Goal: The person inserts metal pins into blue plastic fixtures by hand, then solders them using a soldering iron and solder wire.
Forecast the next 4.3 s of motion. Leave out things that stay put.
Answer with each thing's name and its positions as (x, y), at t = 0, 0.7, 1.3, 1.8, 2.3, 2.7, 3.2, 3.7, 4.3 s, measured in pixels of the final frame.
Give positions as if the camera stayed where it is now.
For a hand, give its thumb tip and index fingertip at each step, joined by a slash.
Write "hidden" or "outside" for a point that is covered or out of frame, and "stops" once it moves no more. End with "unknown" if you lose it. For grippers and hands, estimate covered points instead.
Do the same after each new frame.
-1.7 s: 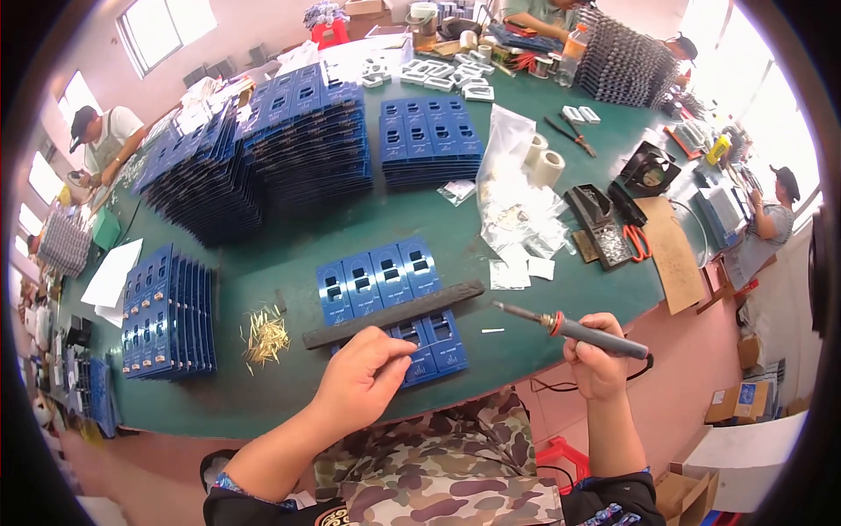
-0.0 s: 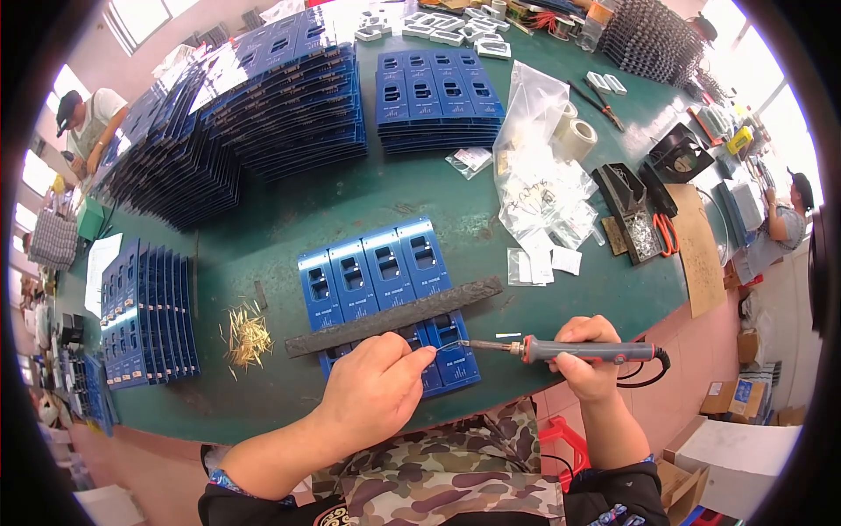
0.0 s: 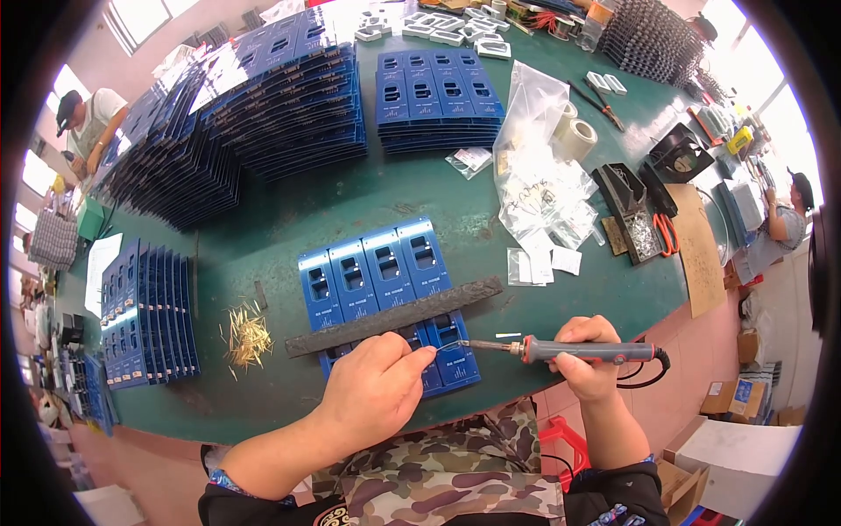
grey and red soldering iron: (559, 350) (559, 353) (558, 354) (554, 334) (552, 334) (555, 337) (553, 338) (558, 336) (551, 342)
thin silver solder wire: (447, 346) (449, 348) (450, 348) (443, 328) stops
left hand: (414, 372)/(431, 355) (417, 378)/(433, 357) (419, 376)/(434, 355) (416, 361)/(430, 337) stops
right hand: (554, 360)/(568, 343) (555, 363)/(570, 346) (555, 363)/(568, 346) (553, 341)/(566, 325) (548, 341)/(563, 326) (554, 343)/(569, 328) (550, 345)/(564, 332) (554, 344)/(569, 330) (545, 351)/(561, 337)

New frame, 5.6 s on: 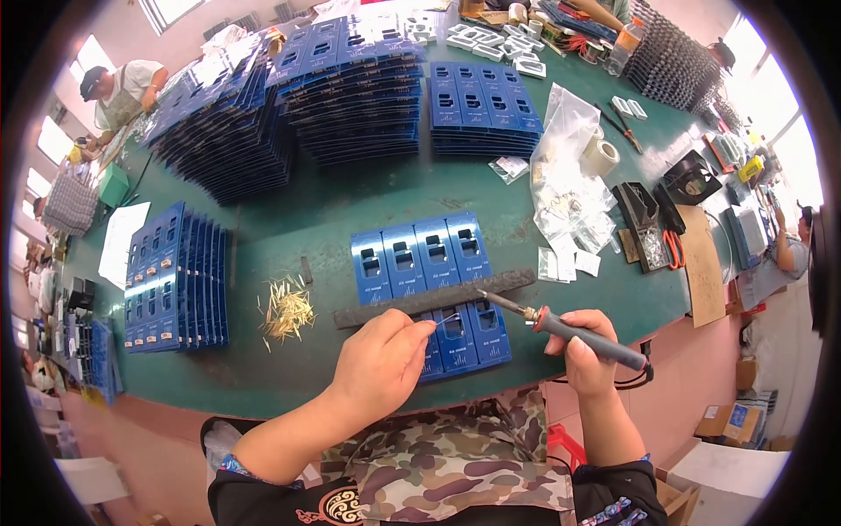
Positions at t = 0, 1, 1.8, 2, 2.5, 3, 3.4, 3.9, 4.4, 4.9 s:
grey and red soldering iron: (562, 329) (546, 335) (548, 337) (550, 338) (545, 340) (556, 342) (554, 349) (556, 348) (553, 351) (566, 340)
thin silver solder wire: (445, 320) (448, 320) (450, 323) (449, 323) (448, 323) (450, 331) stops
left hand: (420, 343)/(431, 327) (423, 345)/(435, 328) (425, 347)/(437, 329) (425, 347)/(435, 329) (424, 348)/(436, 330) (428, 355)/(439, 340) (431, 358)/(444, 343) stops
right hand: (565, 348)/(565, 319) (546, 343)/(543, 327) (546, 345)/(543, 329) (550, 342)/(548, 326) (543, 348)/(541, 330) (562, 344)/(557, 330) (552, 354)/(549, 337) (556, 353)/(553, 337) (553, 358)/(550, 340) (571, 349)/(566, 330)

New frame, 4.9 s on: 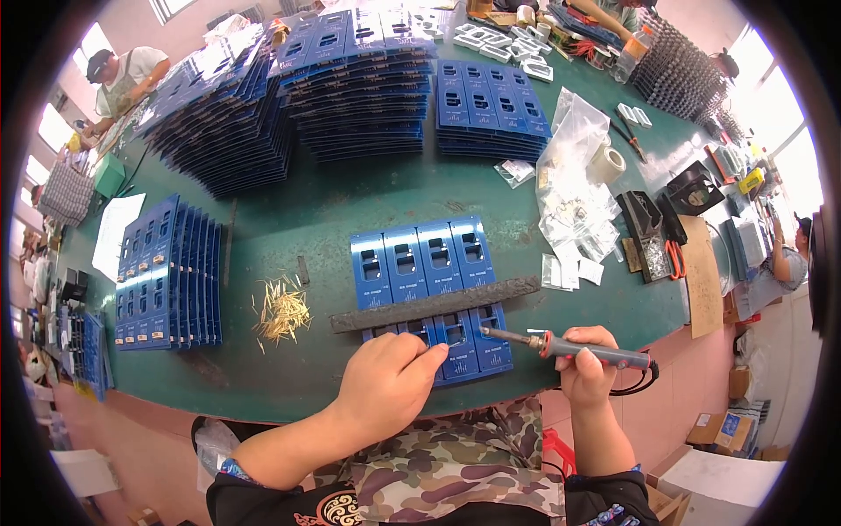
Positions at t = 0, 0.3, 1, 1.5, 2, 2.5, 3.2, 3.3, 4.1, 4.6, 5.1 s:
grey and red soldering iron: (568, 348) (508, 382) (532, 351) (523, 350) (527, 351) (523, 353) (521, 356) (521, 356) (524, 357) (520, 358) (534, 361)
thin silver solder wire: (453, 343) (483, 401) (415, 331) (418, 331) (420, 335) (419, 335) (419, 334) (418, 334) (421, 335) (420, 334) (425, 343)
left hand: (429, 368)/(443, 355) (457, 418)/(470, 405) (391, 355)/(400, 338) (394, 354)/(405, 339) (395, 359)/(406, 343) (397, 358)/(405, 342) (396, 358)/(405, 342) (396, 358)/(406, 343) (397, 360)/(407, 342) (400, 357)/(408, 343) (403, 365)/(413, 352)
right hand: (572, 358)/(567, 339) (500, 405)/(513, 373) (528, 359)/(530, 338) (519, 357)/(521, 339) stops

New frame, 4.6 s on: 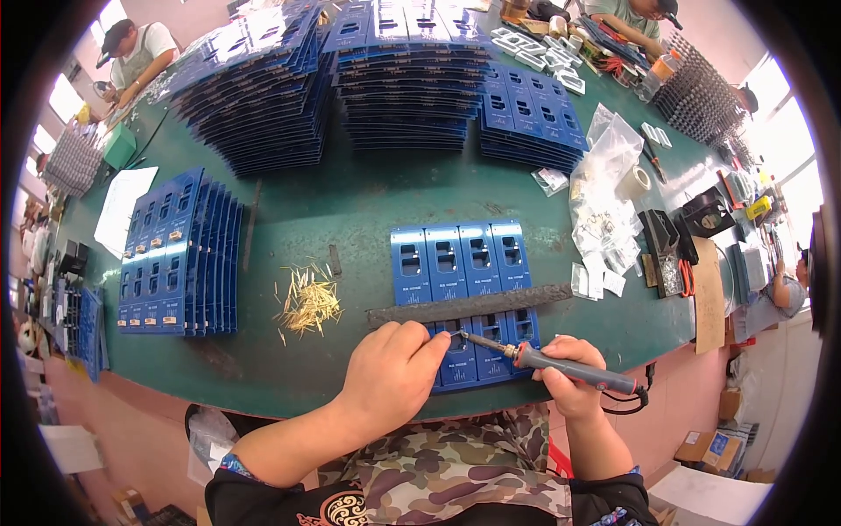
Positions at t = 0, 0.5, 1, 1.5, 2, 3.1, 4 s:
grey and red soldering iron: (548, 363) (560, 366) (545, 373) (539, 391) (568, 387) (622, 358) (551, 371)
right hand: (539, 372)/(546, 353) (554, 373)/(558, 354) (533, 380)/(544, 362) (523, 393)/(530, 373) (553, 397)/(564, 378) (622, 366)/(627, 349) (546, 378)/(549, 361)

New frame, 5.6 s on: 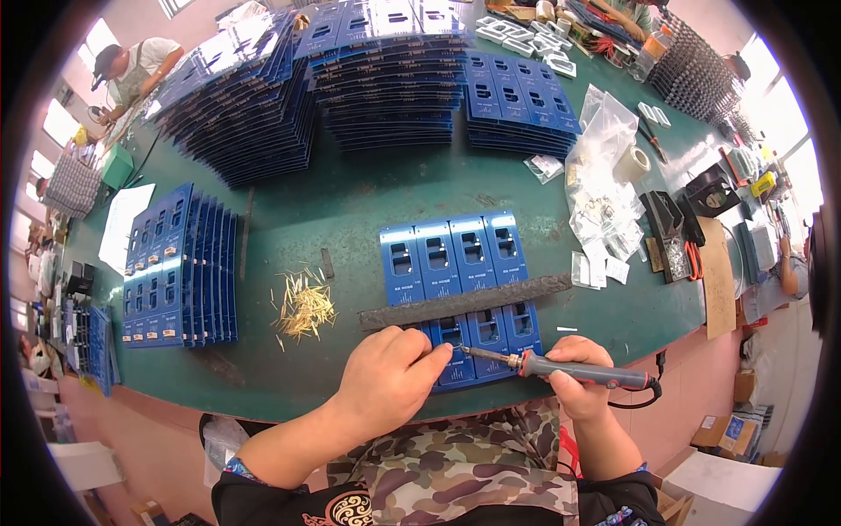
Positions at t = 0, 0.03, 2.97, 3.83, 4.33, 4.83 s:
grey and red soldering iron: (555, 368) (554, 368) (525, 354) (522, 361) (519, 360) (539, 360)
thin silver solder wire: (457, 347) (457, 347) (412, 336) (415, 340) stops
left hand: (431, 366)/(448, 353) (431, 366)/(448, 353) (386, 359)/(393, 343) (390, 361)/(398, 346) stops
right hand: (548, 375)/(551, 358) (548, 375)/(551, 357) (515, 364)/(519, 345) (512, 369)/(517, 350) (510, 369)/(515, 350) (526, 371)/(530, 351)

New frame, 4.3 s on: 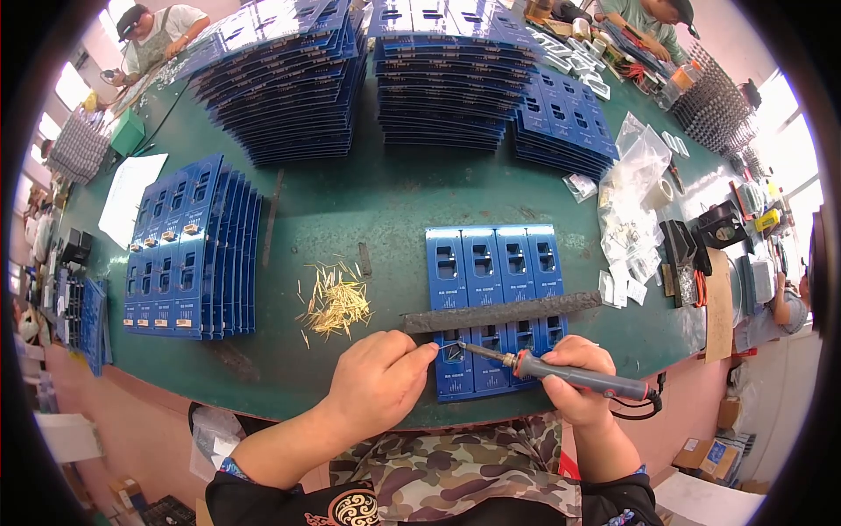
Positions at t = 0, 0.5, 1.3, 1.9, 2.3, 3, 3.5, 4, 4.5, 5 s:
grey and red soldering iron: (551, 371) (568, 372) (555, 382) (555, 382) (554, 382) (549, 381) (634, 307) (629, 310) (622, 306) (620, 306)
thin silver solder wire: (448, 345) (448, 349) (454, 358) (453, 359) (453, 358) (524, 399) (533, 277) stops
left hand: (421, 365)/(434, 351) (419, 369)/(432, 355) (425, 379)/(443, 364) (426, 379)/(443, 364) (426, 378)/(444, 363) (507, 413)/(518, 397) (512, 294)/(520, 281) stops
right hand: (540, 379)/(548, 361) (556, 381)/(561, 363) (546, 390)/(551, 372) (547, 391)/(551, 373) (545, 390)/(550, 373) (529, 399)/(547, 370) (624, 315)/(630, 298) (622, 310)/(624, 302) (613, 307)/(615, 298) (611, 307)/(613, 299)

